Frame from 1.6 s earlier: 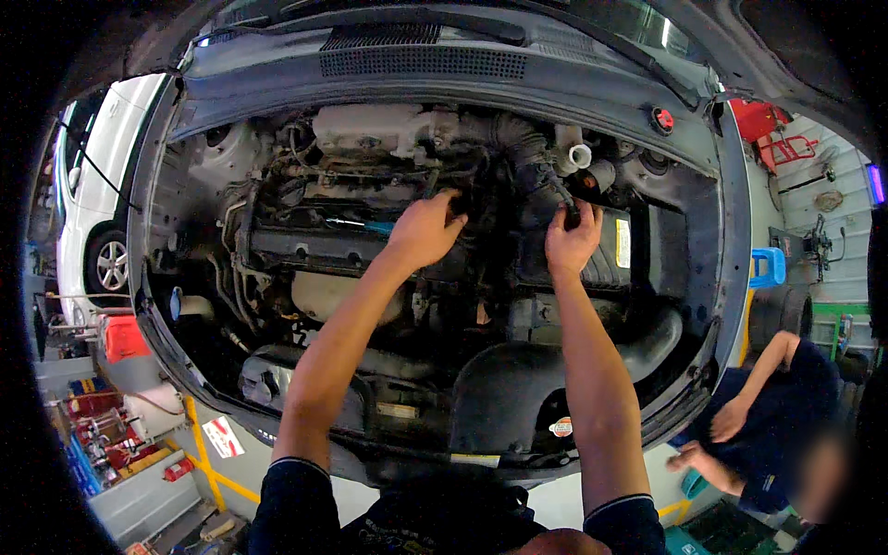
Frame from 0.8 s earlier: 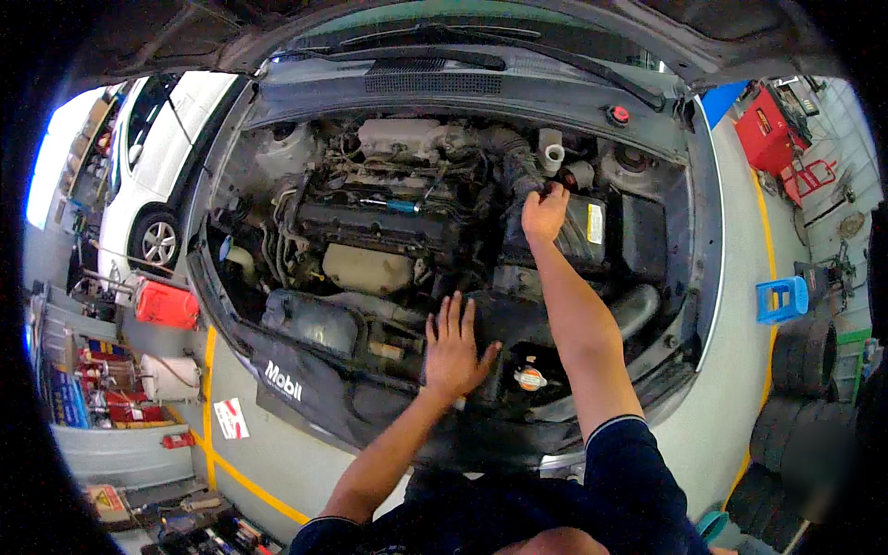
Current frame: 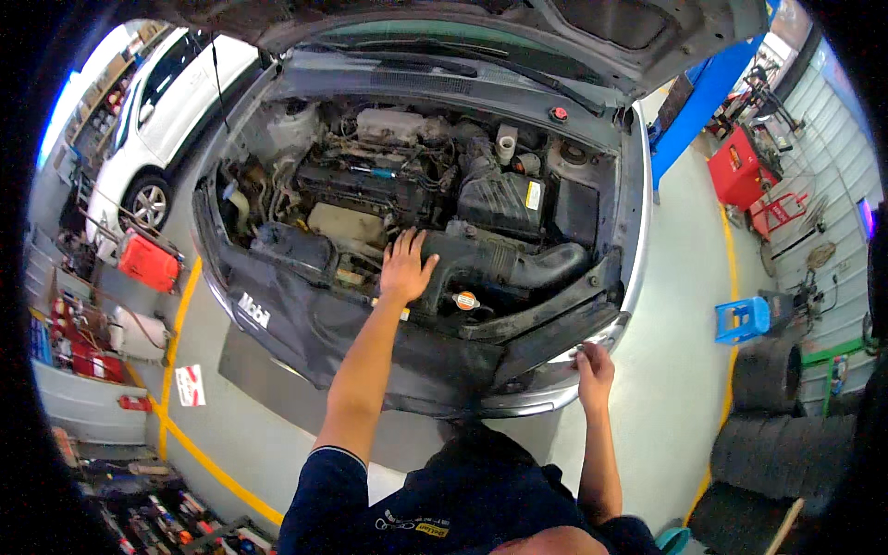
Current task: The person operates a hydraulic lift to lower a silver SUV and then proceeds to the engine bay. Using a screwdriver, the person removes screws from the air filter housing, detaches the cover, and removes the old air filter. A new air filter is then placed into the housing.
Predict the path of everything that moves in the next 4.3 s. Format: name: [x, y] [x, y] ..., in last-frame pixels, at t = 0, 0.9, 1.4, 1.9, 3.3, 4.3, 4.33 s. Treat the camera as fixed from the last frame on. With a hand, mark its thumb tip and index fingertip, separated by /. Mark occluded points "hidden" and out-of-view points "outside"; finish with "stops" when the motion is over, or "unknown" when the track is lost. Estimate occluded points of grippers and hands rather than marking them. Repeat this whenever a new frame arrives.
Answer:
right hand: [580, 354]/[582, 343] [453, 136]/[454, 130] [442, 143]/[450, 138] stops

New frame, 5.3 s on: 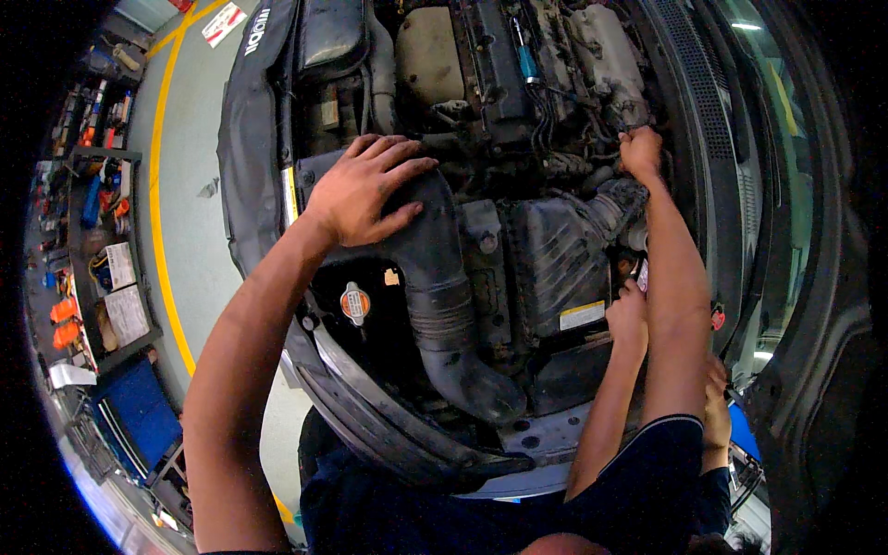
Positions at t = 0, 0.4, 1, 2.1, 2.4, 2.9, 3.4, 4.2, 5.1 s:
left hand: [414, 206]/[433, 159] [416, 206]/[433, 157] [416, 205]/[435, 157] [424, 203]/[435, 158] [425, 205]/[435, 157] [428, 218]/[435, 162] [421, 223]/[436, 162] [420, 232]/[434, 164] [589, 203]/[612, 170]
right hand: [622, 130]/[630, 144] [614, 139]/[620, 148] [574, 154]/[571, 155] [644, 173]/[651, 176] [627, 200]/[650, 177] [626, 208]/[650, 189] [628, 206]/[647, 192] [630, 208]/[649, 197] [635, 202]/[652, 188]

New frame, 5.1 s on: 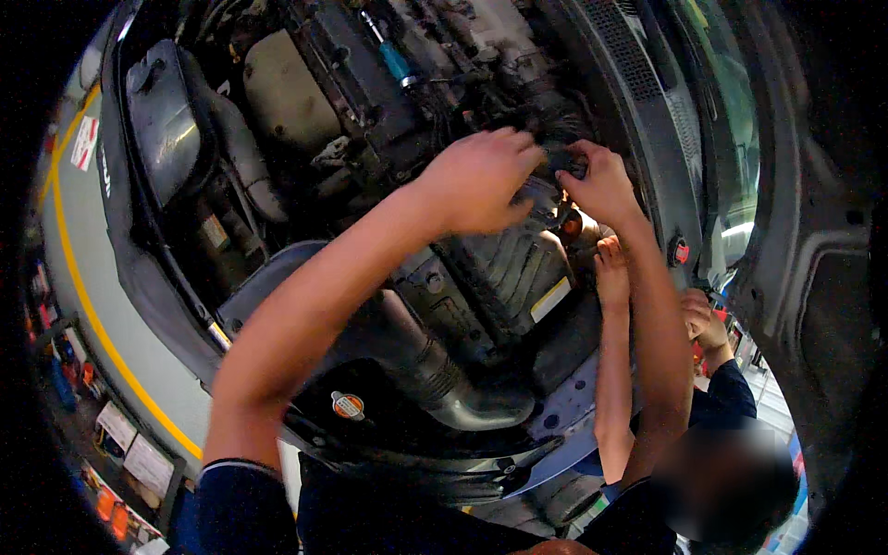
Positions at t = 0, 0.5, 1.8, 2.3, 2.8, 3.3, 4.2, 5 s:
black sensor connector with cable: [558, 162] [549, 162] [548, 164] [538, 158] [540, 147] [548, 162] [567, 166] [552, 202]
left hand: [521, 205]/[533, 159] [536, 181]/[558, 141] [541, 184]/[559, 148] [536, 183]/[557, 137] [543, 170]/[550, 145] [544, 184]/[564, 145] [552, 182]/[565, 144] [558, 210]/[582, 183]
right hand: [564, 170]/[577, 147] [565, 161]/[575, 175] [559, 158]/[573, 171] [545, 173]/[558, 169] [557, 162]/[563, 161] [559, 161]/[568, 166] [579, 157]/[585, 171] [552, 242]/[550, 237]

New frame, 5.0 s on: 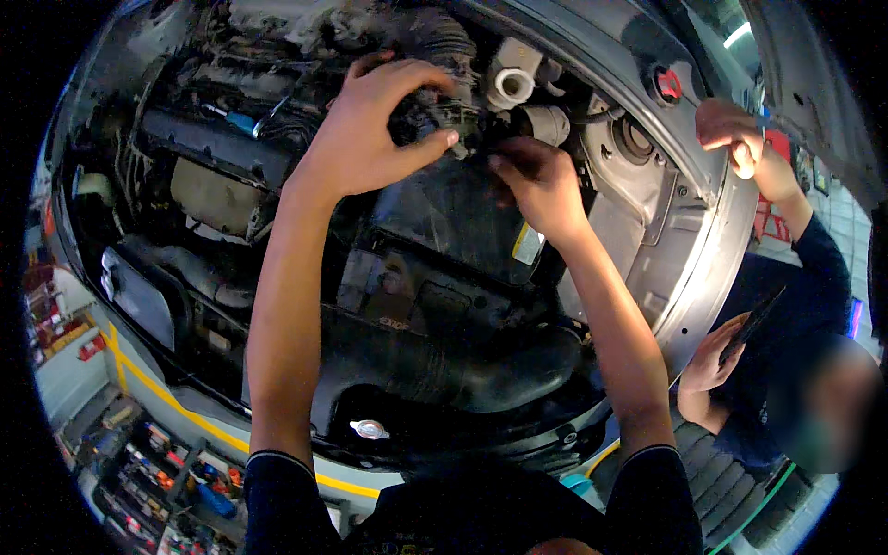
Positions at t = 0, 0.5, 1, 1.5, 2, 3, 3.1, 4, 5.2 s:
black sensor connector with cable: [447, 128] [457, 138] [461, 141] [456, 143] [461, 148] [460, 146] [460, 145] [308, 92] [360, 105]
left hand: [443, 137]/[446, 88] [424, 150]/[413, 140] [453, 166]/[431, 135] [455, 163]/[441, 140] [454, 160]/[434, 136] [445, 156]/[438, 131] [450, 160]/[444, 135] [338, 102]/[328, 103] [391, 138]/[381, 129]
right hand: [495, 163]/[495, 157] [477, 149]/[468, 153] [469, 152]/[472, 155] [476, 145]/[473, 151] [479, 147]/[472, 143] [476, 154]/[470, 150] [476, 154]/[469, 150] [489, 149]/[481, 147] [569, 181]/[586, 171]

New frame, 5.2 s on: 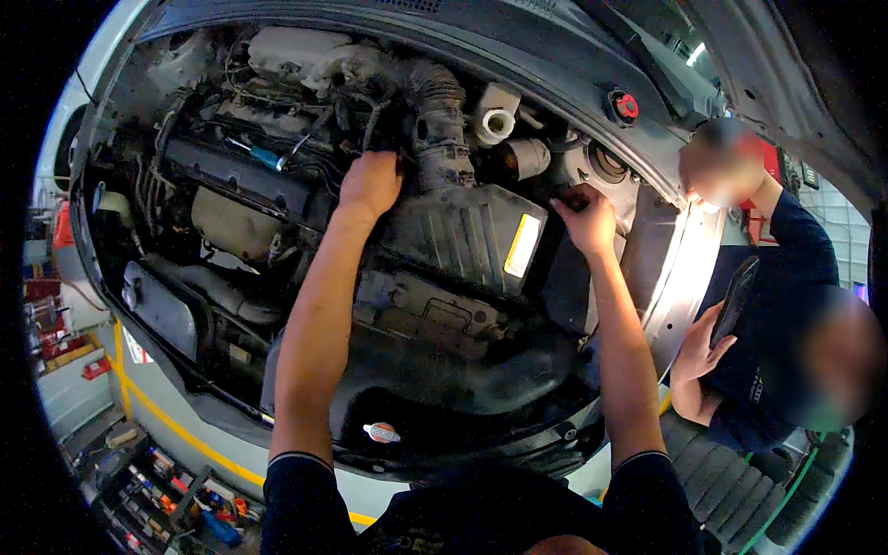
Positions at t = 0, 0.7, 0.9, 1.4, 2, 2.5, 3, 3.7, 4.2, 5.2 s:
black air filter housing cover with yellow label: [465, 236] [465, 236] [465, 236] [465, 236] [465, 236] [465, 236] [465, 236] [449, 236] [458, 249] [472, 256]
black sensor connector with cable: [372, 144] [368, 150] [370, 146] [375, 169] stops
left hand: [398, 174]/[389, 166] [391, 174]/[387, 172] [391, 171]/[385, 171] [371, 251]/[355, 236] [352, 253]/[359, 243] [351, 225]/[358, 212] [351, 224]/[358, 215] [412, 183]/[406, 178] [432, 213]/[413, 197] [449, 221]/[426, 208]
right hand: [555, 204]/[570, 195] [565, 200]/[577, 190] [568, 198]/[579, 192] [565, 192]/[575, 186] [563, 190]/[578, 184] [532, 314]/[530, 297] [531, 314]/[536, 306] [433, 179]/[482, 153] [441, 172]/[488, 165] [456, 165]/[493, 149]

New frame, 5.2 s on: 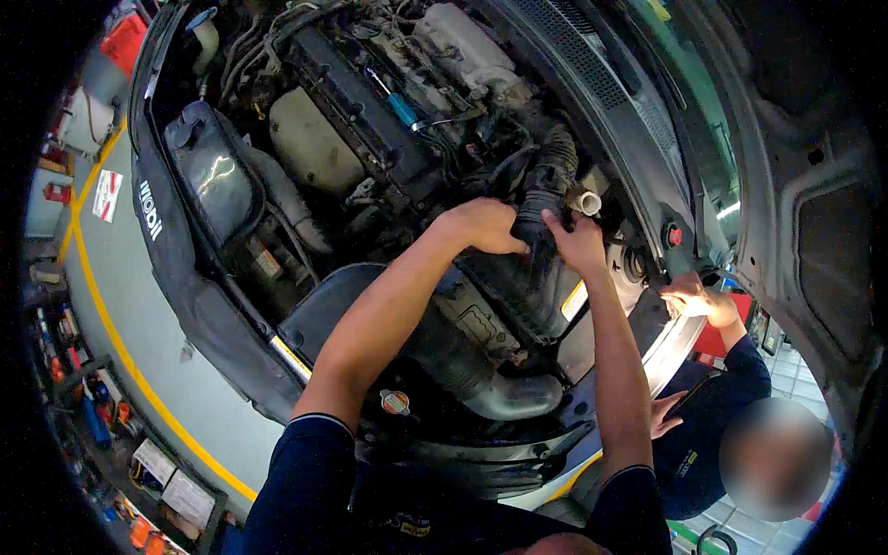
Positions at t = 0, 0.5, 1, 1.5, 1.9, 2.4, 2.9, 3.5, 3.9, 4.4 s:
left hand: [525, 251]/[503, 231] [526, 258]/[501, 233] [527, 258]/[501, 234] [527, 256]/[499, 235] [522, 249]/[495, 227] [524, 256]/[499, 228] [525, 253]/[502, 224] [516, 258]/[505, 227] [512, 257]/[505, 224] [504, 188]/[494, 192]
right hand: [549, 214]/[570, 216] [538, 136]/[552, 121] [535, 133]/[546, 120] [522, 131]/[542, 124] [528, 129]/[538, 126] [535, 134]/[546, 129] [539, 137]/[551, 132] [563, 232]/[579, 212] [532, 227]/[563, 204] [536, 225]/[574, 201]

